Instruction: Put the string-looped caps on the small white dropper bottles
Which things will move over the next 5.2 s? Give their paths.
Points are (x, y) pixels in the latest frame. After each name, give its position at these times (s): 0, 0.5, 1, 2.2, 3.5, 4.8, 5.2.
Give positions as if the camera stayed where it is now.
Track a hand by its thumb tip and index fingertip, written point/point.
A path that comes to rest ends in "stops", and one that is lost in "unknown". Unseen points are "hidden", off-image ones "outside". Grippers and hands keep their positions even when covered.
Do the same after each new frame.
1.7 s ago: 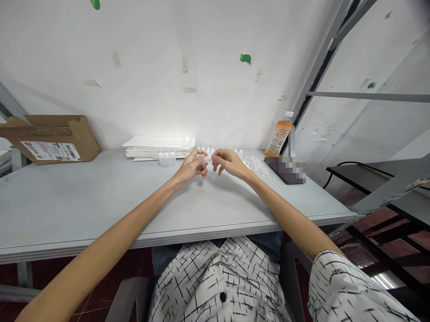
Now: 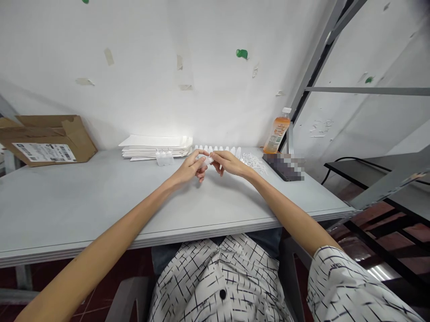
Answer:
small white dropper bottle: (203, 162) (202, 161) (204, 160) (201, 159) (203, 159) (193, 153) (179, 158)
left hand: (211, 157)/(209, 157) (211, 157)/(210, 154) (211, 163)/(212, 152) (206, 159)/(210, 158) (209, 157)/(209, 161) (183, 140)/(188, 139) (156, 133)/(164, 136)
right hand: (207, 154)/(216, 165) (206, 155)/(218, 165) (208, 151)/(217, 166) (211, 152)/(210, 156) (210, 149)/(210, 153) (200, 149)/(201, 154) (184, 148)/(182, 151)

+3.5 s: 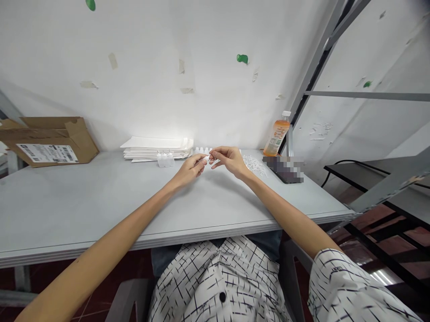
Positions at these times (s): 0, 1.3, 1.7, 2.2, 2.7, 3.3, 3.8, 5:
small white dropper bottle: (204, 161) (193, 155) (179, 160) stops
small white dropper bottle: hidden hidden hidden hidden hidden (229, 156) (228, 153) (199, 168)
left hand: (209, 159)/(210, 163) (184, 142)/(189, 141) (157, 135)/(165, 138) (159, 137)/(167, 139) (187, 148)/(192, 151) (200, 163)/(202, 168) (204, 163)/(206, 162) (205, 168)/(207, 163)
right hand: (211, 152)/(210, 155) (201, 151)/(202, 156) (185, 150)/(183, 153) (180, 147)/(179, 152) (227, 143)/(224, 143) (233, 154)/(232, 152) (230, 146)/(234, 148) (253, 163)/(252, 161)

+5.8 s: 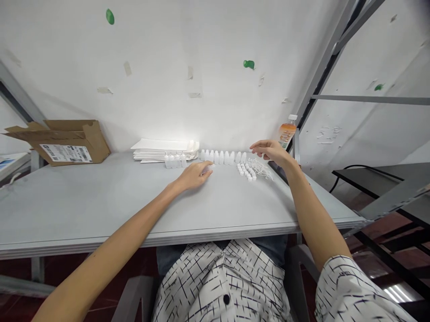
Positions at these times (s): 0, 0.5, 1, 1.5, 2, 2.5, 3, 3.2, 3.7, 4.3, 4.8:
small white dropper bottle: (206, 169) (210, 171) (214, 176) (213, 170) (213, 169) (212, 170) (211, 166) stops
white string loop: (255, 155) (226, 168) (230, 179) (219, 169) (218, 168) (217, 168) (216, 163) (216, 164) (215, 166) (216, 162) (218, 163)
left hand: (210, 171)/(213, 166) (215, 175)/(217, 167) (217, 179)/(221, 175) (215, 170)/(217, 174) (215, 168)/(214, 175) (214, 172)/(214, 171) (214, 167)/(214, 162) (214, 166)/(214, 168) (212, 168)/(214, 169) (213, 165)/(216, 161) (214, 166)/(217, 163)
right hand: (254, 152)/(251, 151) (226, 168)/(223, 164) (222, 174)/(217, 170) (218, 167)/(219, 168) (216, 169)/(216, 169) (215, 168)/(216, 168) (215, 164)/(218, 163) (215, 164)/(217, 162) (216, 165)/(218, 165) (217, 162)/(216, 160) (215, 165)/(215, 164)

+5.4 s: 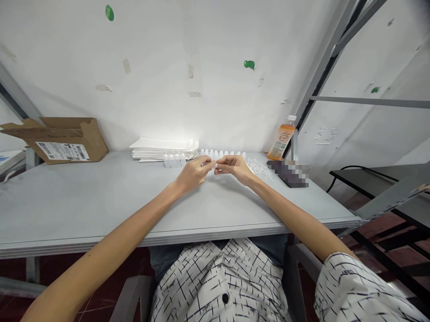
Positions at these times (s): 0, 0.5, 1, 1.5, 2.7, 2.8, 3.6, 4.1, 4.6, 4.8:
small white dropper bottle: (210, 165) (210, 164) (210, 165) (213, 168) (201, 159) (202, 160) (203, 163) (208, 168) (208, 171) (209, 172)
small white bottle cap: hidden hidden hidden hidden (238, 172) (235, 173) (222, 170) (213, 166) (211, 170) (212, 170)
left hand: (207, 166)/(217, 165) (214, 166)/(214, 167) (210, 167)/(213, 168) (206, 167)/(215, 169) (206, 159)/(207, 158) (206, 155)/(204, 160) (216, 162)/(206, 165) (213, 170)/(207, 174) (210, 174)/(206, 177) (211, 174)/(208, 177)
right hand: (216, 166)/(217, 166) (217, 163)/(216, 161) (216, 165)/(215, 166) (219, 169)/(219, 168) (242, 168)/(239, 171) (239, 169)/(236, 172) (224, 171)/(222, 171) (215, 166)/(214, 165) (212, 170)/(213, 172) (211, 166)/(219, 177)

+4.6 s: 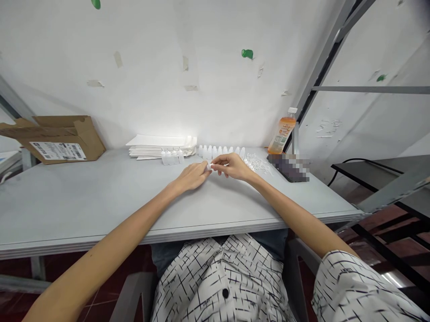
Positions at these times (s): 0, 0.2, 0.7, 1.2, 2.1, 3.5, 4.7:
small white dropper bottle: (206, 167) (208, 168) (208, 169) (207, 169) (209, 170) (208, 169) (204, 157)
left hand: (209, 170)/(205, 174) (210, 171)/(207, 174) (209, 172)/(206, 175) (209, 171)/(206, 173) (211, 172)/(208, 174) (209, 173)/(205, 176) (215, 157)/(206, 160)

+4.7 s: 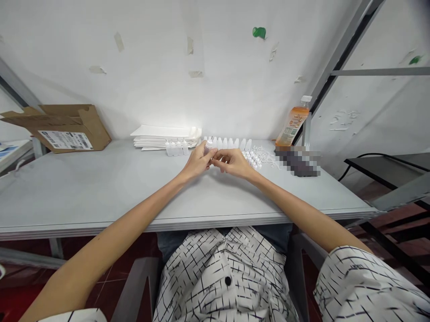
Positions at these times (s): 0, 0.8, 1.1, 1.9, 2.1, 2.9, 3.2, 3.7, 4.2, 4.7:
small white dropper bottle: (209, 148) (212, 148) (212, 150) (213, 153) (213, 155) (210, 156) (211, 154) (213, 155) (218, 147) (194, 148)
small white bottle cap: (214, 149) (219, 146) (219, 148) (219, 151) (219, 153) (215, 154) (216, 152) (217, 153) (222, 142) (196, 141)
left hand: (221, 149)/(211, 151) (220, 149)/(218, 153) (221, 151)/(219, 155) (221, 153)/(220, 157) (220, 154)/(220, 158) (215, 155)/(215, 158) (216, 154)/(215, 156) (214, 155)/(217, 159) (204, 137)/(207, 139) (173, 126)/(177, 133)
right hand: (210, 161)/(213, 165) (224, 143)/(223, 145) (223, 145)/(222, 148) (223, 148)/(222, 152) (222, 150)/(221, 154) (220, 154)/(217, 156) (222, 152)/(220, 154) (220, 149)/(220, 153) (225, 138)/(226, 144) (201, 139)/(198, 143)

